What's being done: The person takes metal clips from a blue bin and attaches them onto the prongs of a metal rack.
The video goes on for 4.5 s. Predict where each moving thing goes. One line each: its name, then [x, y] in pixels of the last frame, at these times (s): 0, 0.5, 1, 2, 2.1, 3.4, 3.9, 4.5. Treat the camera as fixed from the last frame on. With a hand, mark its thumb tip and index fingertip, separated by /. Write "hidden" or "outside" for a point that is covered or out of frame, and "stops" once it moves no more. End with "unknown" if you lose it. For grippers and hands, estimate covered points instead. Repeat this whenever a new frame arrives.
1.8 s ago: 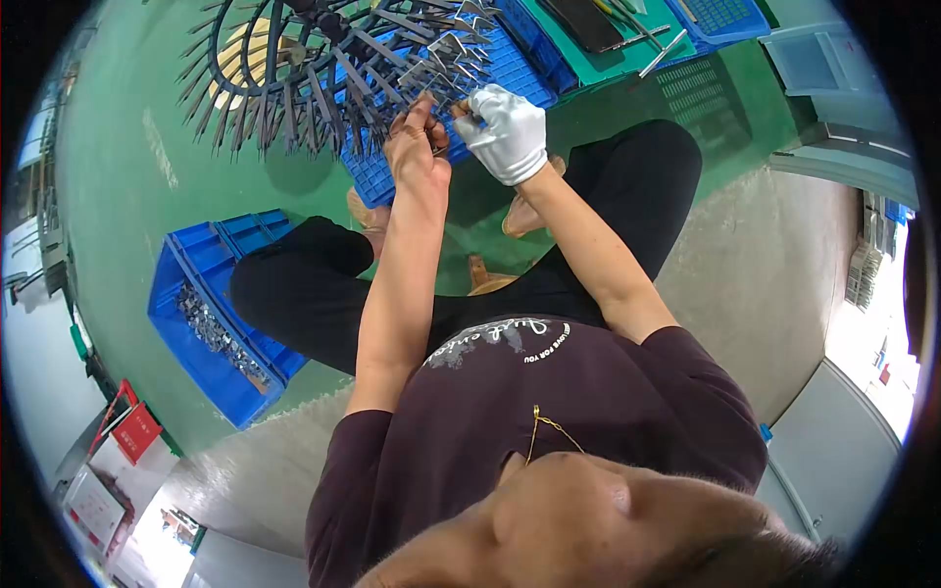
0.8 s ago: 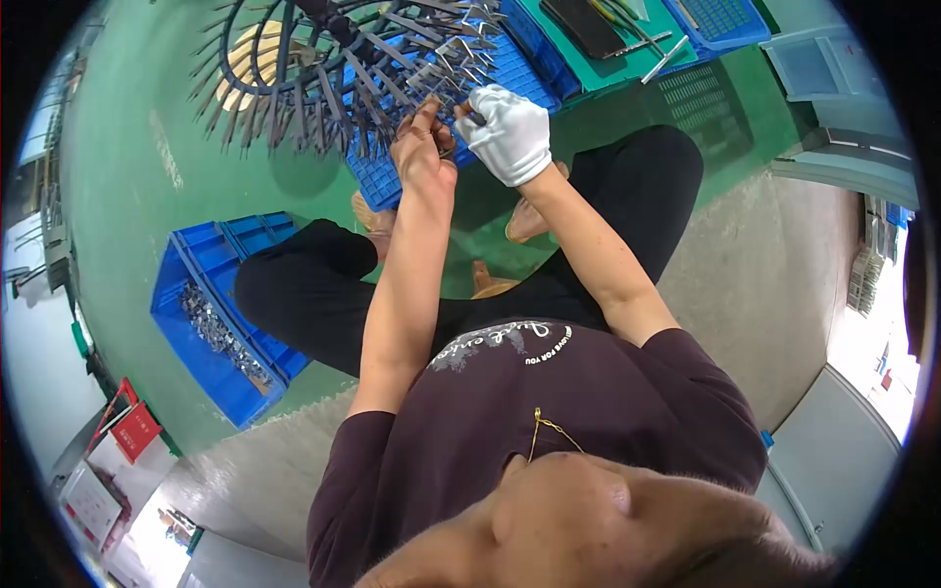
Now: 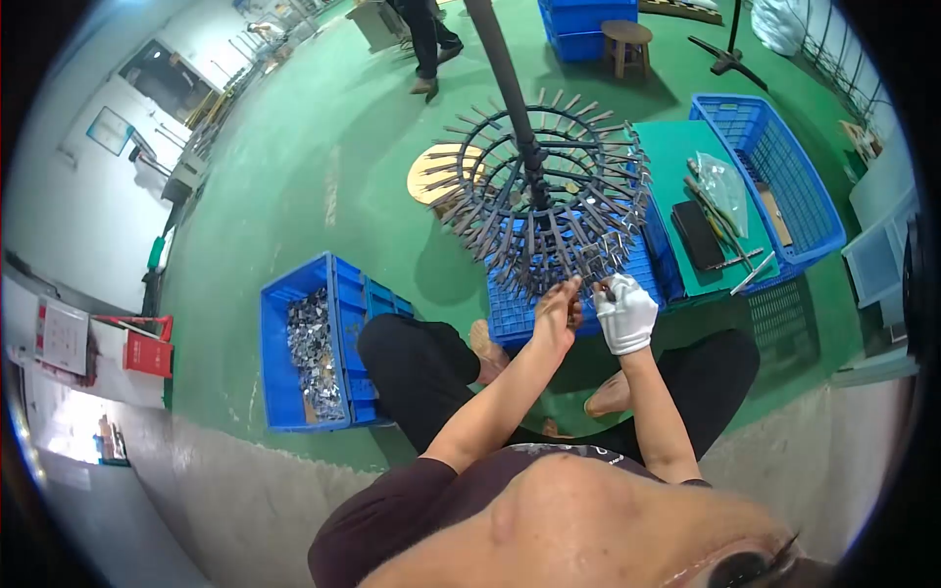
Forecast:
handful of metal clips: [560, 377] [547, 427] [578, 432] [551, 400] [550, 398] [554, 401] [556, 413] hidden
left hand: [573, 279]/[572, 282] [562, 394]/[564, 396] [597, 396]/[597, 406] [546, 364]/[563, 372] [542, 365]/[560, 378] [553, 358]/[569, 379] [554, 368]/[572, 389] [543, 375]/[556, 372]
right hand: [602, 287]/[609, 288] [594, 335]/[596, 334] [583, 366]/[587, 367] [559, 407]/[560, 396] [564, 405]/[565, 396] [570, 405]/[569, 396] [561, 407]/[564, 402] [568, 371]/[565, 374]

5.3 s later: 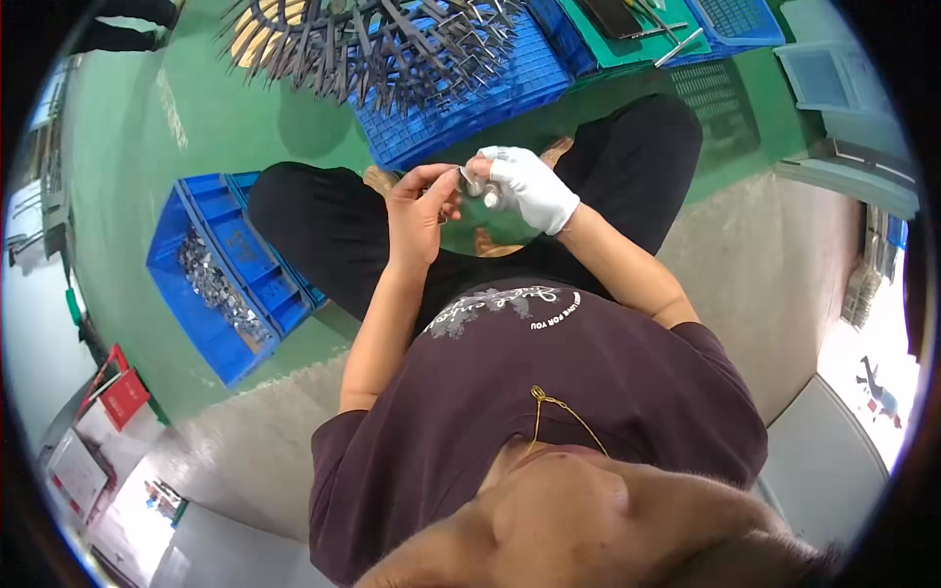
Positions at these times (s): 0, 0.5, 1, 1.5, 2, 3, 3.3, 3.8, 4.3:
handful of metal clips: hidden [440, 153] [431, 114] [433, 108] [434, 108] [434, 110] [423, 154] [424, 167] hidden
small silver metal clip: [466, 175] [480, 122] [460, 91] [453, 81] [453, 81] [451, 78] hidden hidden hidden
left hand: [454, 175]/[455, 172] [443, 106]/[448, 111] [433, 70]/[428, 78] [431, 73]/[433, 70] [433, 71]/[433, 69] [431, 68]/[433, 71] [394, 120]/[422, 110] [390, 124]/[432, 110] [417, 152]/[419, 145]
right hand: [476, 165]/[472, 179] [492, 124]/[507, 127] [468, 94]/[481, 96] [465, 89]/[476, 90] [463, 91]/[475, 92] [461, 86]/[473, 83] [460, 114]/[470, 109] [431, 156]/[422, 146] [428, 159]/[438, 148]

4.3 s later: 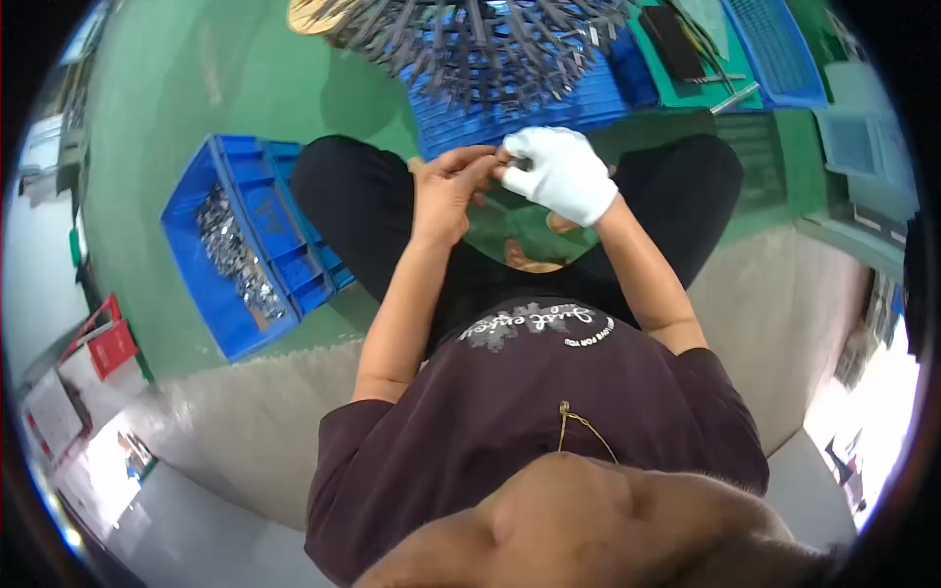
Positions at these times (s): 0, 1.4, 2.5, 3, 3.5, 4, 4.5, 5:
handful of metal clips: hidden hidden [482, 168] [505, 178] [502, 184] [498, 190] [512, 166] [515, 173]
small silver metal clip: [498, 159] [503, 98] hidden hidden hidden hidden hidden hidden
left hand: [490, 159]/[491, 152] [497, 81]/[484, 86] [453, 125]/[496, 118] [498, 141]/[520, 139] [496, 163]/[505, 153] [484, 160]/[498, 157] [492, 148]/[512, 143] [509, 156]/[522, 155]
right hand: [504, 170]/[512, 160] [512, 105]/[526, 110] [510, 187]/[512, 168] [524, 191]/[528, 186] [515, 170]/[521, 175] [513, 180]/[511, 179] [536, 171]/[536, 150] [546, 170]/[538, 154]

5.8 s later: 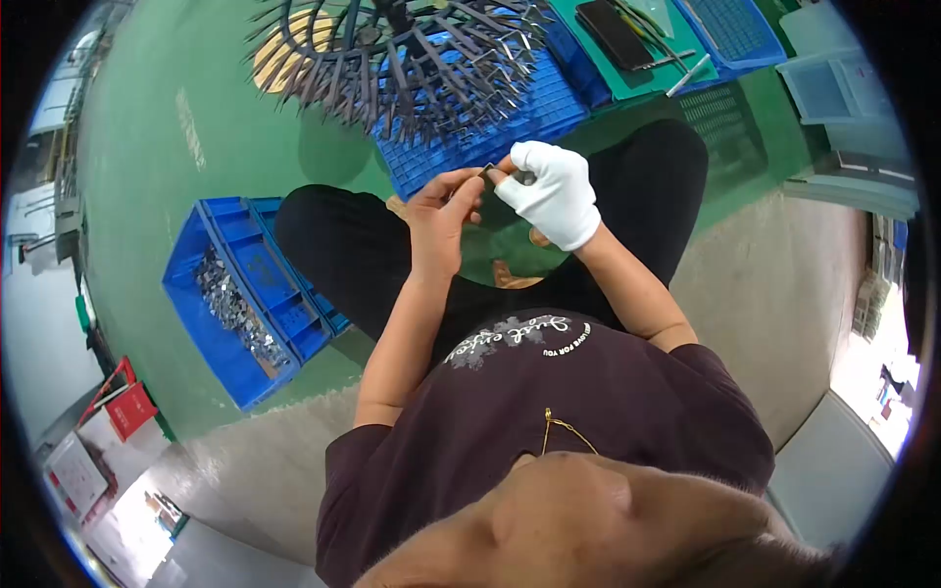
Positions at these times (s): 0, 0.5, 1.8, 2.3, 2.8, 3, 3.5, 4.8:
handful of metal clips: [461, 176] [454, 150] hidden [445, 172] [437, 206] [442, 202] hidden hidden
small silver metal clip: [487, 172] [487, 118] [473, 99] hidden hidden hidden hidden hidden
small silver metal clip: hidden hidden hidden hidden hidden hidden [444, 177] [442, 121]
small dark metal hand tool: [522, 178] [516, 126] [497, 111] [512, 130] [463, 201] [466, 198] hidden [467, 133]
left hand: [474, 179]/[479, 174] [452, 99]/[457, 104] [457, 84]/[447, 93] [409, 134]/[445, 129] [402, 161]/[443, 150] [403, 158]/[447, 147] [446, 180]/[446, 175] [431, 96]/[419, 104]
right hand: [497, 174]/[509, 177] [501, 118]/[517, 120] [484, 101]/[500, 103] [492, 123]/[499, 118] [450, 210]/[451, 193] [447, 203]/[447, 190] [459, 175]/[457, 167] [456, 125]/[473, 129]

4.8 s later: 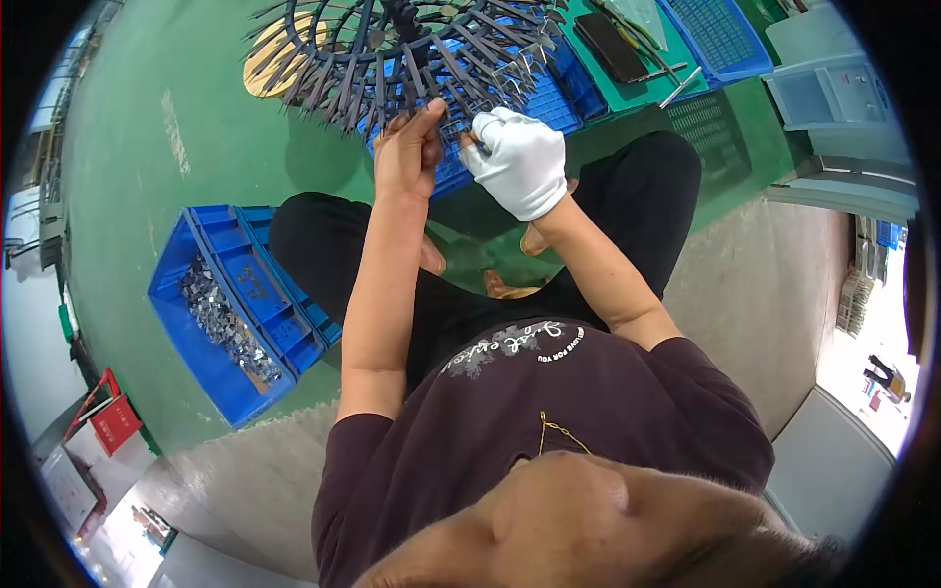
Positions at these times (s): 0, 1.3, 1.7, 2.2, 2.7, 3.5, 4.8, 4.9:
small silver metal clip: hidden hidden [464, 196] [500, 142] [480, 98] [487, 115] [425, 112] [426, 111]
small dark metal hand tool: [479, 146] [494, 191] [512, 172] [538, 146] [516, 118] [522, 127] [458, 120] [459, 121]
left hand: [441, 106]/[427, 114] [383, 172]/[422, 162] [423, 160]/[465, 155] [428, 100]/[445, 96] [452, 68]/[455, 75] [456, 69]/[482, 87] [413, 79]/[419, 80] [413, 79]/[418, 81]
right hand: [468, 137]/[486, 141] [469, 191]/[474, 185] [487, 199]/[490, 191] [517, 139]/[531, 140] [498, 105]/[523, 114] [504, 115]/[517, 116] [443, 110]/[461, 115] [444, 111]/[458, 113]

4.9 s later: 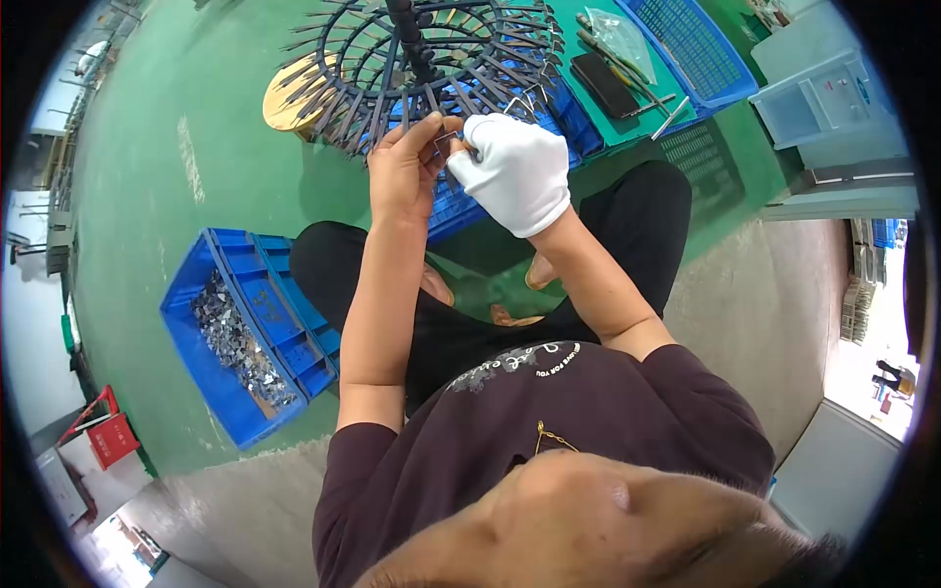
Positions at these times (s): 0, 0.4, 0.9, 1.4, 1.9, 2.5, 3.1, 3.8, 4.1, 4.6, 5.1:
round dark metal rack with prongs: [421, 71] [421, 71] [421, 71] [434, 61] [445, 69] [441, 68] [446, 65] [434, 71] [437, 75] [415, 70] [415, 70]
small dark metal hand tool: [473, 153] [560, 145] [554, 131] [576, 177] hidden hidden hidden hidden hidden hidden hidden
left hand: [432, 117]/[436, 118] [389, 154]/[402, 150] outside outside outside outside outside outside outside [177, 258]/[170, 259] [252, 292]/[223, 288]
right hand: [461, 144]/[472, 147] [536, 129]/[548, 128] [539, 121]/[549, 123] [563, 173]/[570, 176] [604, 121]/[604, 112] [575, 65]/[580, 61] [578, 49]/[577, 44] [565, 31]/[563, 27] [579, 30]/[575, 26] [535, 222]/[535, 225] [521, 226]/[522, 222]

